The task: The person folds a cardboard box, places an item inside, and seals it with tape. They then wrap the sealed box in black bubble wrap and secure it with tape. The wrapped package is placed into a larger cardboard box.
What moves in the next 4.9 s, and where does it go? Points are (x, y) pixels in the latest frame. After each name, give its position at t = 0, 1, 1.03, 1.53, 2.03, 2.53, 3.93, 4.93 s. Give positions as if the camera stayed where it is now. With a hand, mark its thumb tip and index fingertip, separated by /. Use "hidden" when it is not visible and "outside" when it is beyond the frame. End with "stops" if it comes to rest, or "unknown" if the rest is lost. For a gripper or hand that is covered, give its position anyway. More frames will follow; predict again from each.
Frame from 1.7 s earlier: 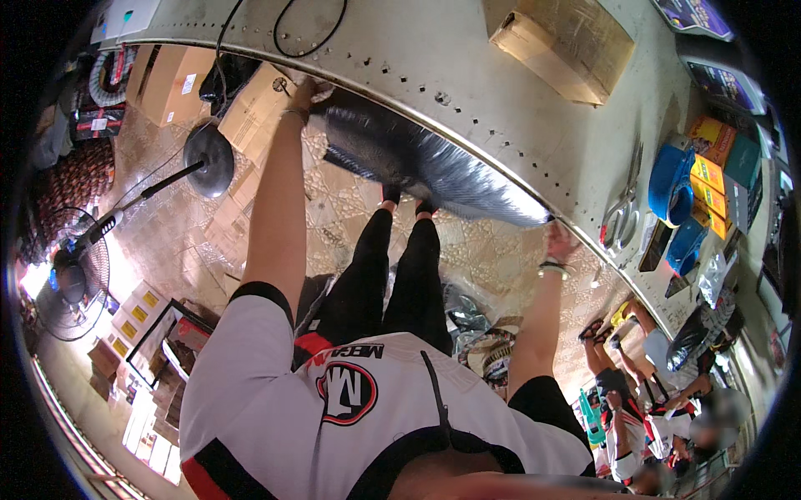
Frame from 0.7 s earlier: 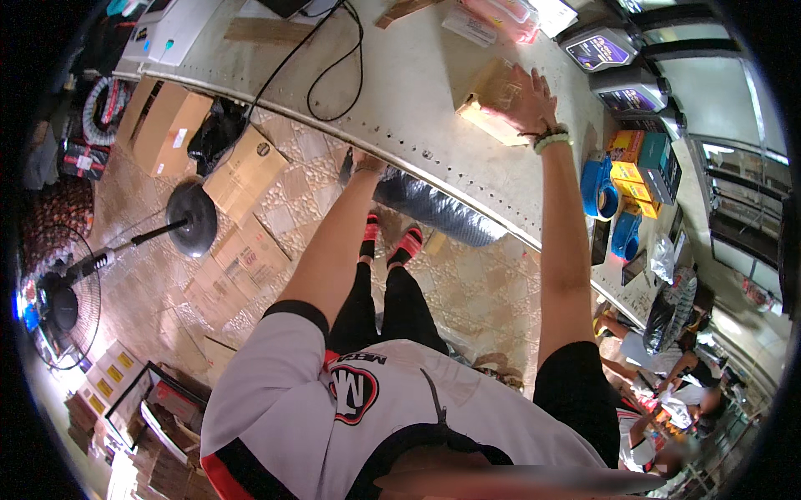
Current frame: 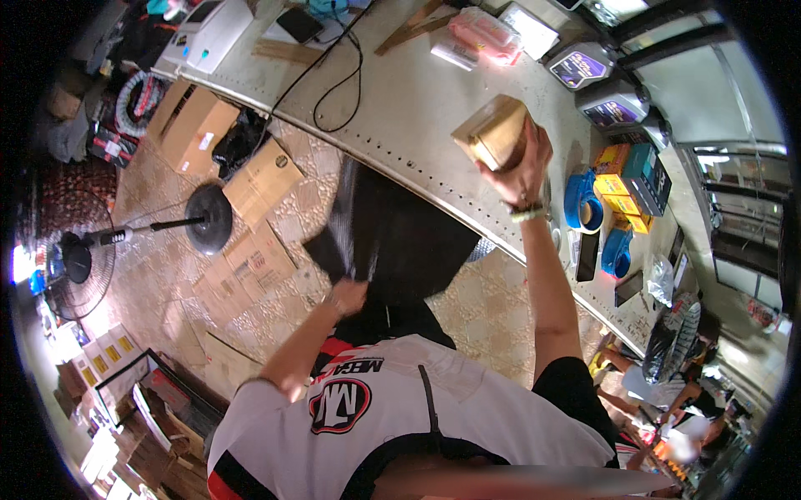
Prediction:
small brown cardboard box: (492, 132) (483, 170) (479, 167) (495, 188) (500, 196) (475, 198) (443, 111) (443, 111)
black bubble wrap sheet: (388, 237) (513, 102) (513, 101) (485, 137) (482, 136) (448, 141) (473, 155) (461, 158)
left hand: (362, 291)/(365, 279) (599, 19)/(594, 12) (584, 14)/(580, 10) (415, 149)/(411, 141) (400, 126)/(389, 130) (366, 109)/(357, 105) (416, 65)/(407, 62) (341, 143)/(328, 129)
right hand: (483, 163)/(527, 118) (481, 193)/(554, 155) (475, 184)/(542, 144) (485, 203)/(538, 167) (498, 219)/(545, 166) (474, 220)/(501, 165) (491, 192)/(532, 186) (518, 224)/(537, 208)

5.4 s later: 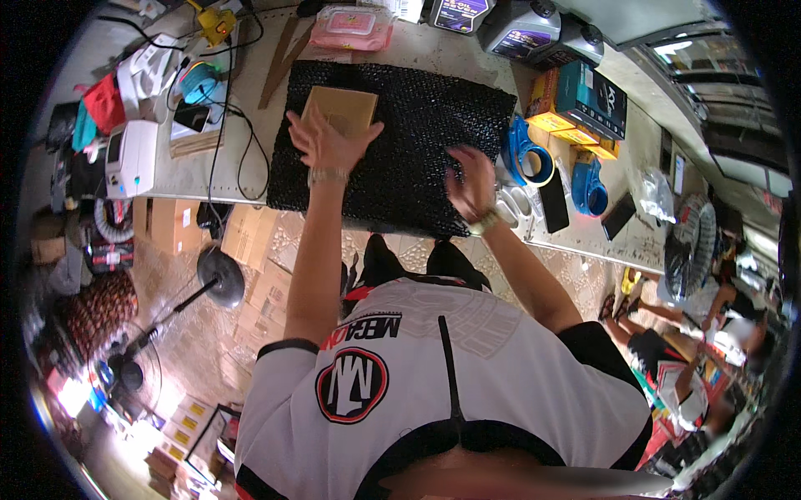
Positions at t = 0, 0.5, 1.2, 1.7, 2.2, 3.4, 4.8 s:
small brown cardboard box: (340, 114) (345, 137) (348, 131) (338, 126) stops
black bubble wrap sheet: (394, 147) (394, 147) (394, 147) (394, 147) (404, 150) (409, 154) (390, 136)
scissors with grey and red handles: (512, 203) (512, 203) (512, 203) (497, 189) (539, 215) (508, 222) (366, 178)
left hand: (377, 134)/(307, 104) (335, 171)/(350, 99) (321, 164)/(366, 106) (388, 220)/(409, 238) (442, 236)/(445, 239) (447, 222)/(457, 213) (476, 211)/(474, 193)
right hand: (452, 175)/(453, 154) (378, 114)/(372, 87) (383, 111)/(378, 85) (504, 208)/(510, 191) (538, 218)/(533, 218) (505, 227)/(514, 233) (359, 182)/(385, 181)

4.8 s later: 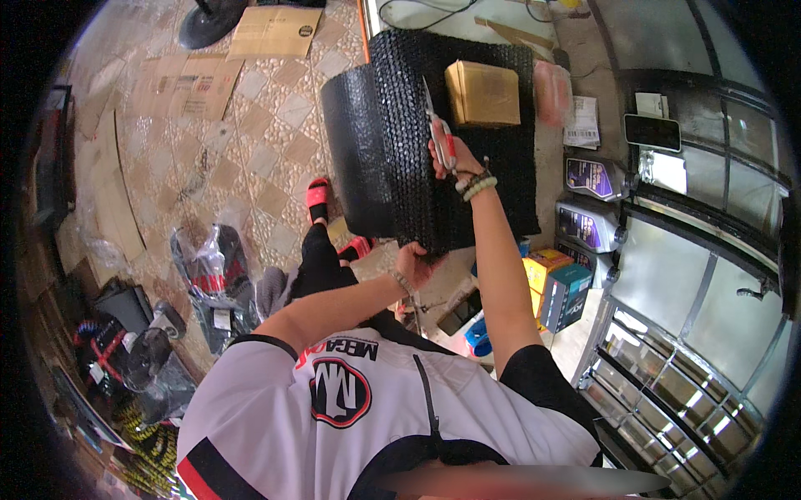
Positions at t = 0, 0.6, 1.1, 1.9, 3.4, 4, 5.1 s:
small brown cardboard box: (483, 95) (483, 95) (455, 98) (453, 159) (512, 141) hidden (462, 175)
black bubble wrap sheet: (457, 144) (477, 144) (462, 138) (488, 133) (525, 141) (508, 191) (500, 173)
scissors with grey and red handles: (438, 131) (544, 175) (546, 205) stops
blue tape dispenser with clear tape: (495, 267) (495, 267) (495, 267) (495, 267) (495, 267) (522, 259) (519, 111)
left hand: (423, 249)/(435, 240) (433, 239)/(430, 243) (490, 64)/(486, 67) (367, 158)/(401, 172) (502, 157)/(519, 135) (493, 215)/(521, 204) (497, 118)/(545, 109)
right hand: (433, 125)/(431, 151) (534, 185)/(549, 189) (489, 193)/(499, 198) (428, 183)/(482, 132) (515, 227)/(531, 241) (492, 264)/(504, 272) (592, 236)/(585, 221)

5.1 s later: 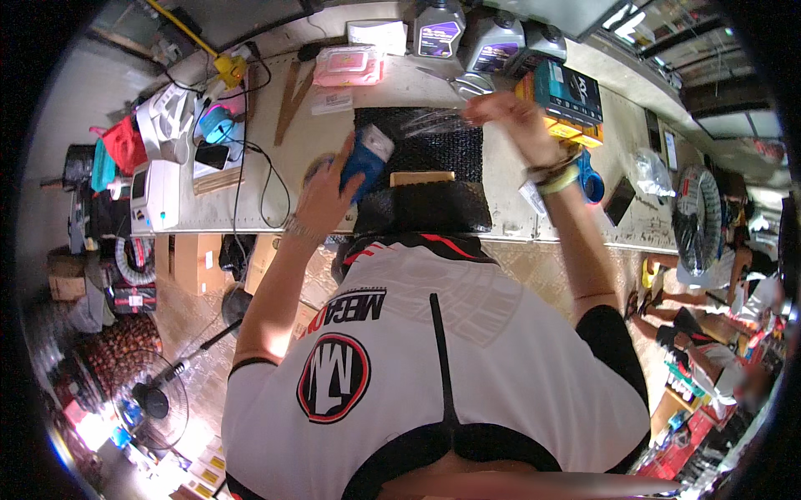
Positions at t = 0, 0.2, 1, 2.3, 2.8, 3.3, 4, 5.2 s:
blue tape dispenser with clear tape: (354, 165) (322, 141) (303, 166) stops
strip of clear tape: (429, 121) (358, 128) (443, 130) (486, 155) (425, 187) (423, 184) hidden hidden
left hand: (362, 177)/(352, 131) (345, 143)/(330, 109) (340, 154)/(304, 143) (434, 146)/(481, 146) (395, 179)/(389, 179) (400, 188)/(387, 181) (385, 162)/(376, 161) (408, 228)/(411, 242)
right hand: (482, 107)/(466, 106) (375, 151)/(368, 142) (459, 115)/(438, 126) (537, 128)/(516, 123) (462, 181)/(471, 167) (455, 180)/(486, 163) (434, 164)/(443, 154) (428, 152)/(427, 142)

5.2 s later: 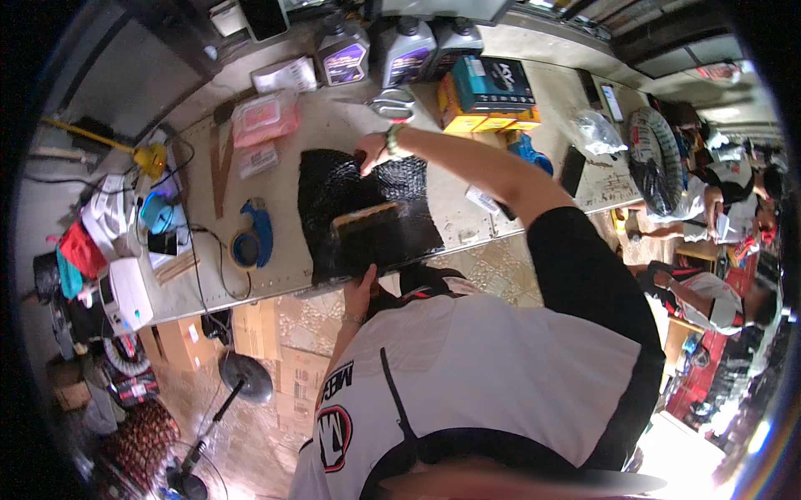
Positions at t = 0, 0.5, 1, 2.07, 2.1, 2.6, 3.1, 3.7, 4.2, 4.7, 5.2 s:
black bubble wrap sheet: (367, 215) (371, 224) (361, 225) (364, 245) (364, 245) (364, 245) (364, 245) (364, 245) (364, 245) (364, 245) (357, 252)
blue tape dispenser with clear tape: (252, 237) (252, 237) (250, 231) (324, 240) (312, 244) (328, 147) (322, 147) (321, 154) stops
strip of clear tape: hidden hidden hidden (379, 165) (381, 156) (382, 148) (401, 180) (426, 164) (375, 228) (369, 222) hidden
left hand: (367, 264)/(374, 276) (357, 193)/(351, 187) (287, 237)/(272, 240) (310, 252)/(312, 194) (302, 253)/(304, 197) (350, 149)/(339, 118) (348, 144)/(326, 122) (377, 173)/(384, 161) (310, 250)/(307, 253) (310, 241)/(303, 243) (360, 254)/(366, 229)
right hand: (365, 182)/(362, 170) (347, 231)/(347, 221) (321, 233)/(332, 201) (421, 132)/(404, 132) (435, 115)/(420, 113) (424, 170)/(410, 160) (435, 142)/(407, 146) (532, 114)/(513, 112) (442, 202)/(444, 196) (428, 206)/(434, 197) (382, 244)/(367, 220)

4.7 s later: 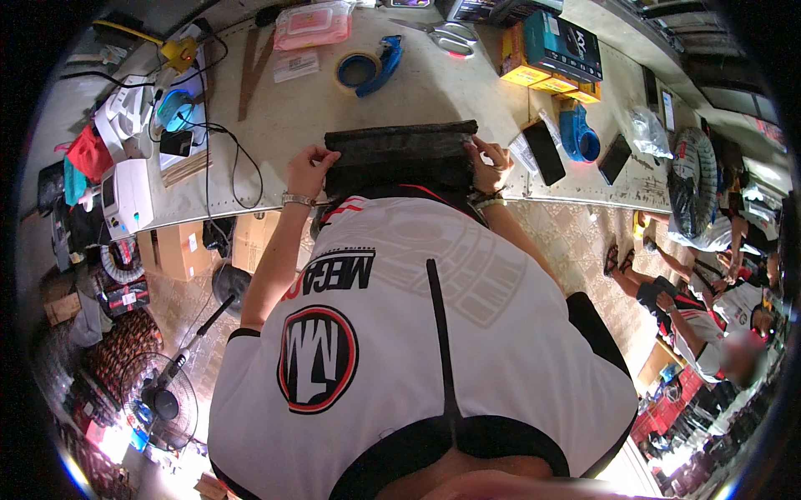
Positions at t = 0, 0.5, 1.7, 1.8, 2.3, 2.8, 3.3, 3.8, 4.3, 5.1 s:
black bubble wrap sheet: (400, 159) (400, 162) (420, 153) (421, 151) (447, 99) (446, 111) (440, 130) (372, 136) (375, 128) (398, 176)
blue tape dispenser with clear tape: (368, 69) (368, 69) (368, 69) (368, 69) (368, 69) (368, 69) (368, 69) (371, 71) outside (449, 163)
left hand: (336, 156)/(327, 157) (387, 178)/(400, 153) (434, 140)/(440, 116) (432, 159)/(437, 127) (417, 155)/(377, 110) (427, 118)/(408, 90) (421, 110)/(429, 86) (424, 150)/(438, 136) (437, 144)/(447, 125) (434, 139)/(434, 125)
right hand: (467, 148)/(475, 140) (413, 173)/(404, 144) (439, 206)/(434, 209) (420, 190)/(413, 195) (434, 155)/(460, 117) (442, 118)/(450, 99) (433, 123)/(429, 99) (373, 63)/(405, 68) (465, 3)/(459, 4) (450, 148)/(486, 130)

